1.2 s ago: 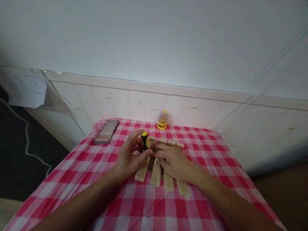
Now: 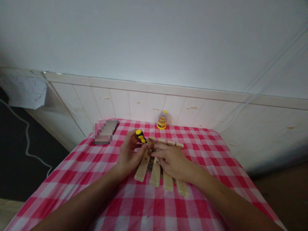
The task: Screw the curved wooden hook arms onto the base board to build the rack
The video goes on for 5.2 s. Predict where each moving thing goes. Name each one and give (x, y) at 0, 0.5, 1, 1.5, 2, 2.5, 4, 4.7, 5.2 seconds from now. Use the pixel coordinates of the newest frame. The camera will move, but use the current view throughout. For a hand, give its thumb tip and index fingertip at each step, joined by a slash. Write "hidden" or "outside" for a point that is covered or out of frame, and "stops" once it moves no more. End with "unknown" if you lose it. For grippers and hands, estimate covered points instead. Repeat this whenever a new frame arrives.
left hand: (148, 143)/(141, 133) (148, 143)/(149, 141) (145, 143)/(141, 132) (149, 148)/(141, 130) (151, 149)/(141, 132) (150, 149)/(142, 132) (148, 143)/(139, 129) (150, 145)/(146, 137) (149, 145)/(146, 134)

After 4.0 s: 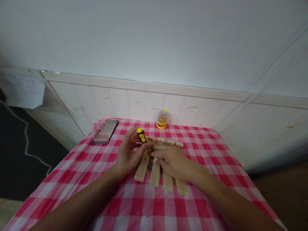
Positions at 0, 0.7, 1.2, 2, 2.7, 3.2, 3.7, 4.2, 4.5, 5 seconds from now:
left hand: (148, 143)/(139, 128) (150, 145)/(145, 137) (148, 144)/(146, 133) (149, 147)/(142, 142) (151, 149)/(146, 144) (149, 147)/(148, 142) (149, 143)/(144, 141) (150, 144)/(146, 141) (149, 144)/(148, 137) (149, 146)/(139, 125)

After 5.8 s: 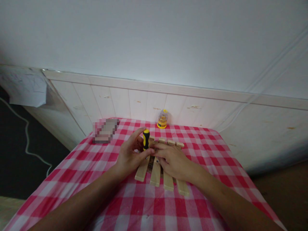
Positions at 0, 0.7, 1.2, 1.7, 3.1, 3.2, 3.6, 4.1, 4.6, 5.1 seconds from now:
left hand: (153, 149)/(146, 129) (149, 147)/(145, 127) (148, 142)/(141, 128) (150, 143)/(144, 140) (154, 149)/(147, 142) (154, 149)/(146, 142) (153, 147)/(143, 142) (155, 151)/(145, 143) (152, 149)/(150, 145) (149, 143)/(146, 138)

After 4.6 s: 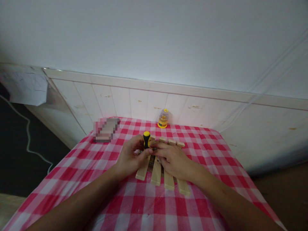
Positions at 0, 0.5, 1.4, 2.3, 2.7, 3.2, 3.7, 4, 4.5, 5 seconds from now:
yellow and black screwdriver: (147, 141) (142, 137) (143, 139) (145, 139) (148, 141) (148, 140) (144, 135) (144, 136) (145, 137) (143, 136)
left hand: (153, 148)/(151, 144) (150, 142)/(147, 138) (152, 144)/(150, 140) (153, 147)/(144, 125) (154, 150)/(148, 128) (151, 148)/(148, 126) (150, 141)/(143, 127) (151, 142)/(147, 139) (152, 144)/(148, 140) (149, 142)/(143, 126)

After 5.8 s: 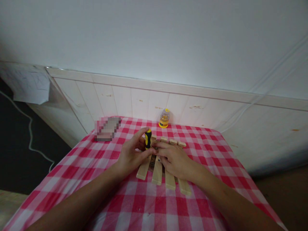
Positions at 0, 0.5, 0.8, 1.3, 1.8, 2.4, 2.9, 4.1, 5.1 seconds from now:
yellow and black screwdriver: (148, 140) (149, 140) (143, 134) (146, 136) (147, 137) (144, 137) (146, 140) (149, 140) (146, 135)
left hand: (155, 150)/(148, 128) (151, 148)/(148, 126) (149, 141)/(138, 120) (153, 143)/(144, 127) (153, 143)/(145, 129) (150, 143)/(143, 126) (153, 148)/(145, 128) (154, 148)/(150, 129) (151, 141)/(144, 127)

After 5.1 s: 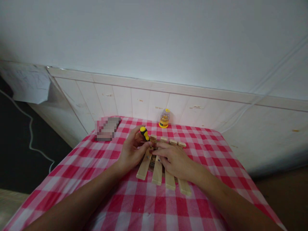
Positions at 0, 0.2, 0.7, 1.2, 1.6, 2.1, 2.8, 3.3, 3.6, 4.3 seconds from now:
yellow and black screwdriver: (146, 135) (148, 137) (146, 137) (146, 138) (148, 140) (150, 140) (145, 135) (145, 138) stops
left hand: (151, 141)/(144, 127) (152, 143)/(147, 129) (150, 142)/(151, 135) (152, 145)/(144, 123) (153, 149)/(149, 128) (152, 149)/(152, 128) (150, 140)/(142, 124) (153, 143)/(144, 130) (152, 143)/(147, 129) (150, 143)/(144, 126)

